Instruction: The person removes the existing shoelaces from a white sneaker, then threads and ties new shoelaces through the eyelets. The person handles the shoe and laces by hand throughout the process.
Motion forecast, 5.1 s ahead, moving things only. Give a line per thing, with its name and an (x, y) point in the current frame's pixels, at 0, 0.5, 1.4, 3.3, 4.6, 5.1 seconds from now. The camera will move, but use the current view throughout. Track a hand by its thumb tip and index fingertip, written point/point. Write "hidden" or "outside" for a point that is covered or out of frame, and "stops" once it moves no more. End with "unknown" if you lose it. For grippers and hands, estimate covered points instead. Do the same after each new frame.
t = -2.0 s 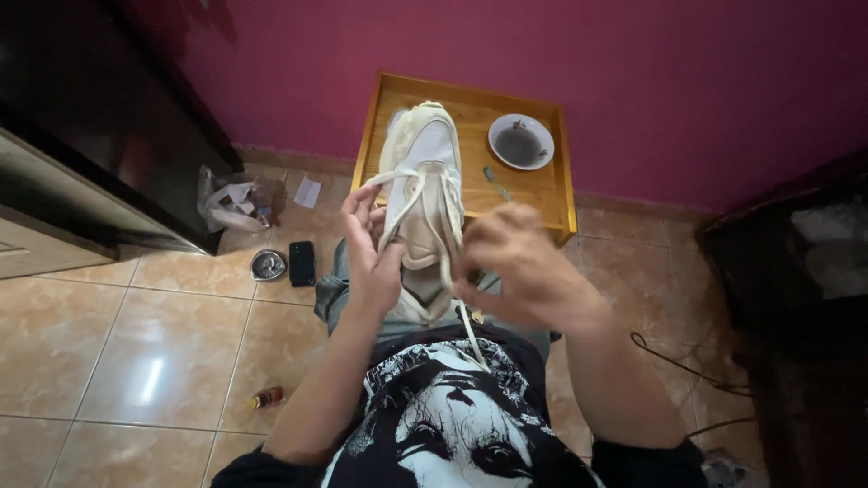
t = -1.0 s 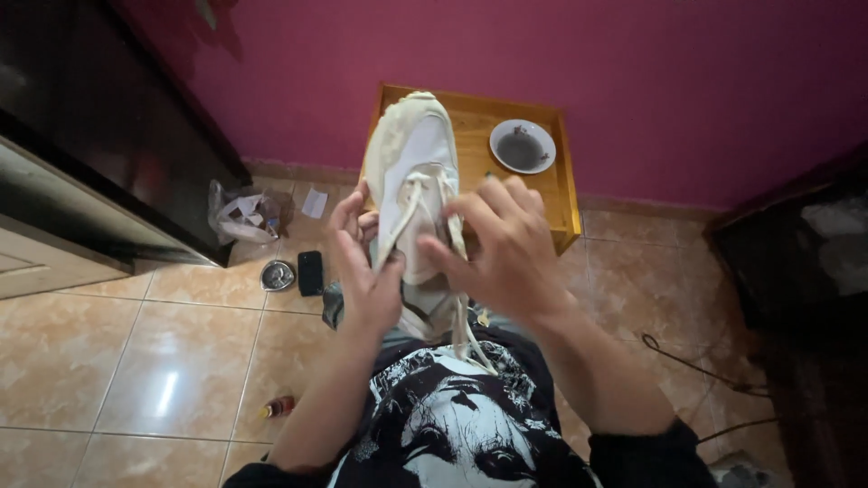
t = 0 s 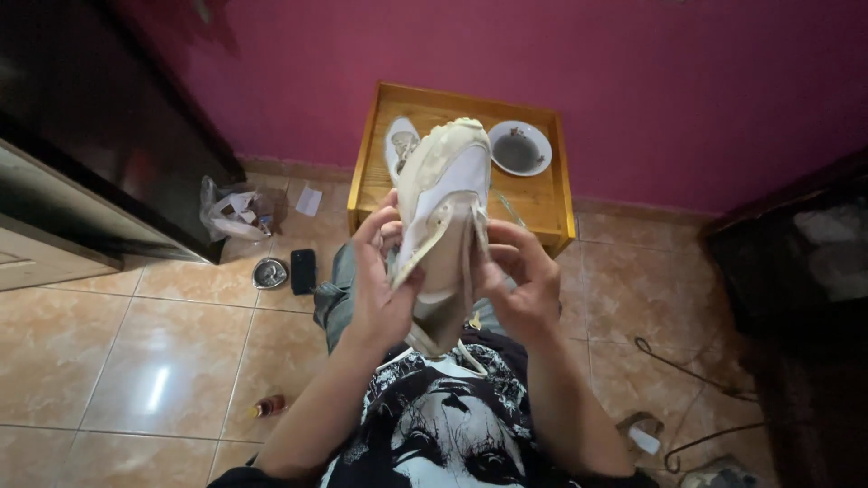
white and cream sneaker: (442, 233) (451, 247) (356, 233) (366, 216) (449, 200) (450, 182)
off-white shoelace: (476, 244) (459, 279) (489, 236) hidden (441, 111) (441, 111)
left hand: (425, 262)/(388, 210) (431, 276)/(408, 221) (333, 265)/(327, 221) (350, 266)/(342, 225) (447, 201)/(432, 191) (415, 206)/(413, 179)
right hand: (471, 265)/(482, 225) (473, 252)/(477, 241) (662, 154)/(683, 149) unknown

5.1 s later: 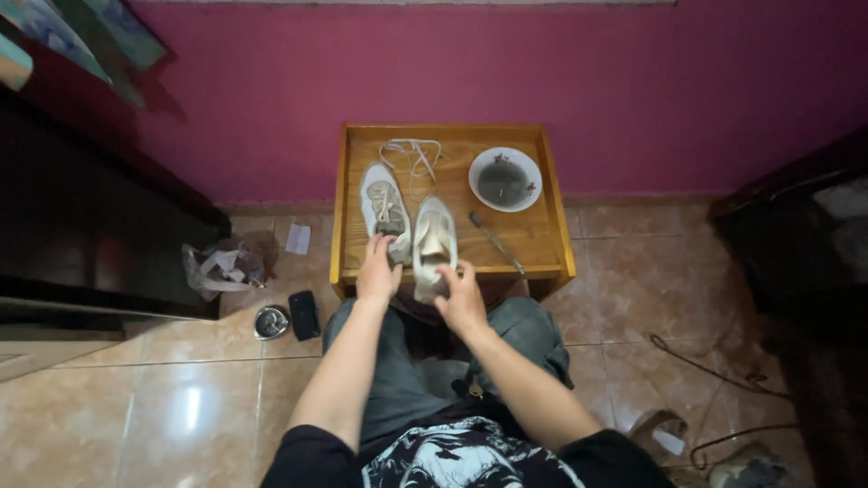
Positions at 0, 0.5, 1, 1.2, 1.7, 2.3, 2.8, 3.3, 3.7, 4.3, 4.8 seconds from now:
white and cream sneaker: (385, 211) (376, 204) (348, 205) (361, 205) (407, 246) (374, 293) (383, 298) (397, 303) (331, 291) (362, 291) (404, 303)
off-white shoelace: (385, 206) (371, 198) (344, 214) (361, 217) (433, 246) (397, 298) (411, 316) (433, 308) (354, 284) (393, 303) (436, 331)
left hand: (401, 267)/(395, 238) (385, 264)/(381, 246) (363, 312)/(359, 302) (347, 337)/(359, 327) outside/(339, 431) (380, 390)/(306, 329) (379, 397)/(321, 342) (390, 397)/(340, 329) (340, 387)/(257, 343) (364, 400)/(292, 341) (394, 405)/(332, 351)
right hand: (436, 297)/(437, 268) (453, 331)/(456, 303) (423, 316)/(428, 283) (373, 317)/(410, 250) (467, 341)/(466, 281) (443, 375)/(447, 362) (426, 338)/(447, 355) (572, 296)/(532, 239) (374, 383)/(371, 377) (461, 322)/(452, 318) (442, 392)/(453, 372)

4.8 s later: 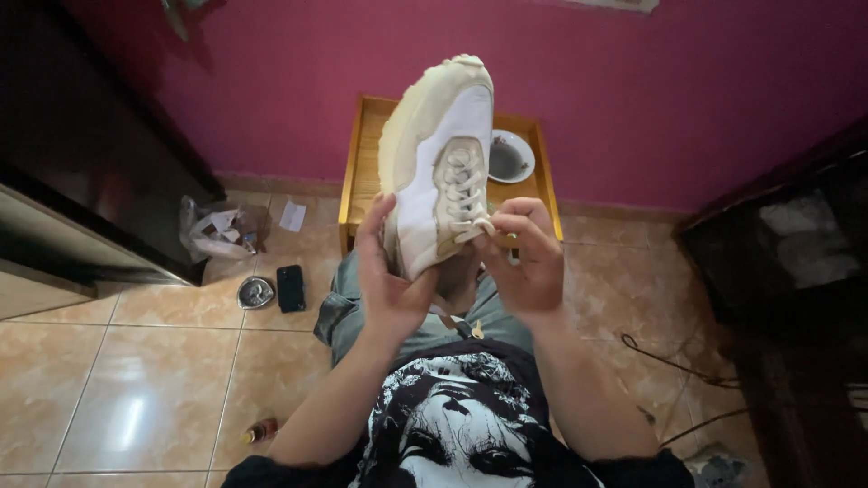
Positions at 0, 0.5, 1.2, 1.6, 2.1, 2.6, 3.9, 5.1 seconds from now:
white and cream sneaker: (441, 176) (424, 180) (441, 191) (450, 196) (431, 187) (410, 173) (389, 164) (435, 182)
off-white shoelace: (467, 203) (454, 214) (457, 234) (476, 234) (468, 223) (453, 221) (443, 232) (458, 189)
left hand: (426, 263)/(381, 196) (416, 256)/(375, 192) (436, 261)/(388, 197) (433, 266)/(402, 197) (420, 258)/(387, 195) (413, 237)/(356, 184) (395, 227)/(340, 190) (442, 255)/(390, 195)
right hand: (475, 235)/(485, 222) (500, 244)/(496, 257) (461, 295)/(476, 287) (540, 256)/(507, 225) (535, 248)/(526, 211) (509, 269)/(507, 237) (550, 394)/(529, 383) (469, 215)/(471, 216)

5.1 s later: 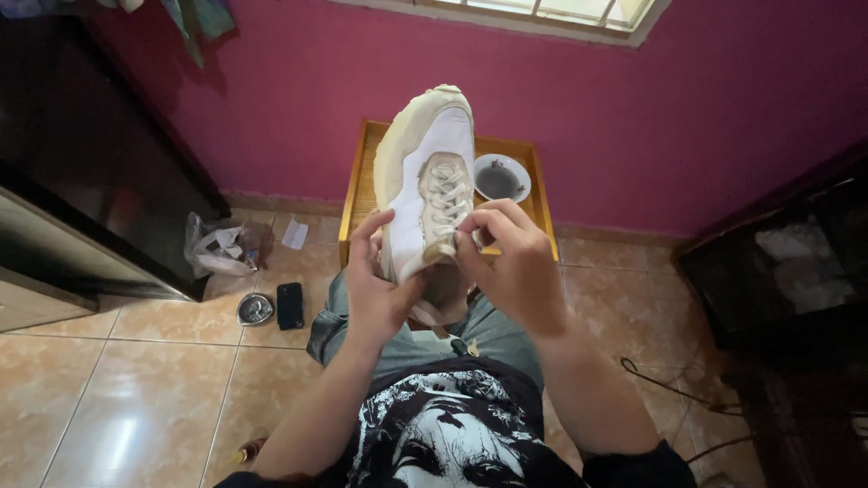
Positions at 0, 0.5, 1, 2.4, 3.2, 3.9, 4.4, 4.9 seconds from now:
white and cream sneaker: (429, 201) (425, 204) (423, 198) (401, 193) (395, 190) (390, 191) (405, 200) (405, 199)
off-white shoelace: (449, 207) (437, 218) (429, 217) (416, 215) (420, 206) (414, 192) stops
left hand: (435, 270)/(386, 212) (429, 273)/(383, 204) (416, 252)/(374, 203) (381, 249)/(345, 205) (408, 262)/(349, 217) (402, 248)/(347, 210) (434, 236)/(428, 217) (420, 224)/(408, 220)
right hand: (460, 232)/(461, 232) (453, 231)/(459, 237) (439, 239)/(437, 237) (420, 292)/(425, 285) (434, 244)/(438, 227) (431, 238)/(451, 201) (441, 237)/(446, 228) (444, 222)/(443, 222)

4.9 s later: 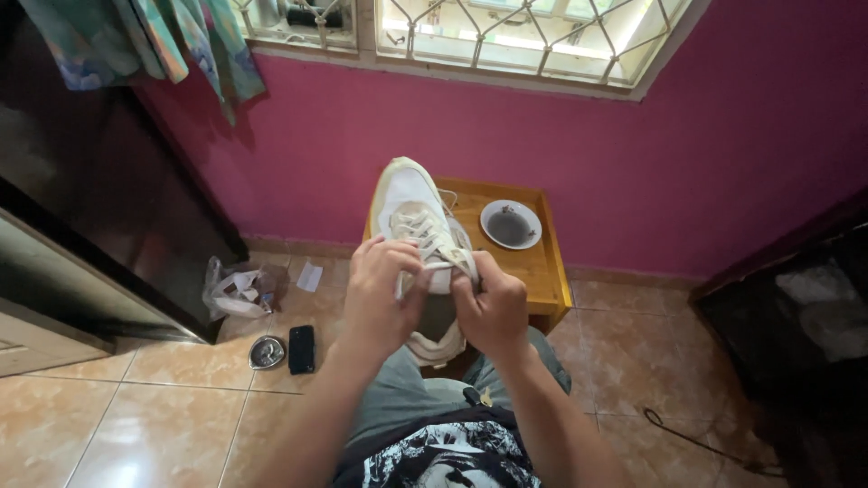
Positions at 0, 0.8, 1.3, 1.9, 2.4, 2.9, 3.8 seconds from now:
white and cream sneaker: (422, 248) (435, 247) (444, 238) (472, 237) (426, 255) (389, 250) (415, 268)
off-white shoelace: (426, 244) (444, 237) (438, 242) (441, 252) (441, 274) (406, 266) (426, 284)
left hand: (436, 274)/(425, 269) (462, 272)/(455, 262) (436, 270)/(409, 228) (349, 251)/(348, 252) (440, 332)/(373, 249) (391, 307)/(329, 248) (402, 308)/(364, 262)
right hand: (459, 270)/(458, 270) (474, 272)/(474, 272) (485, 268)/(487, 270) (522, 255)/(521, 262) (473, 305)/(471, 299) (423, 330)/(448, 280) (410, 326)/(423, 321)

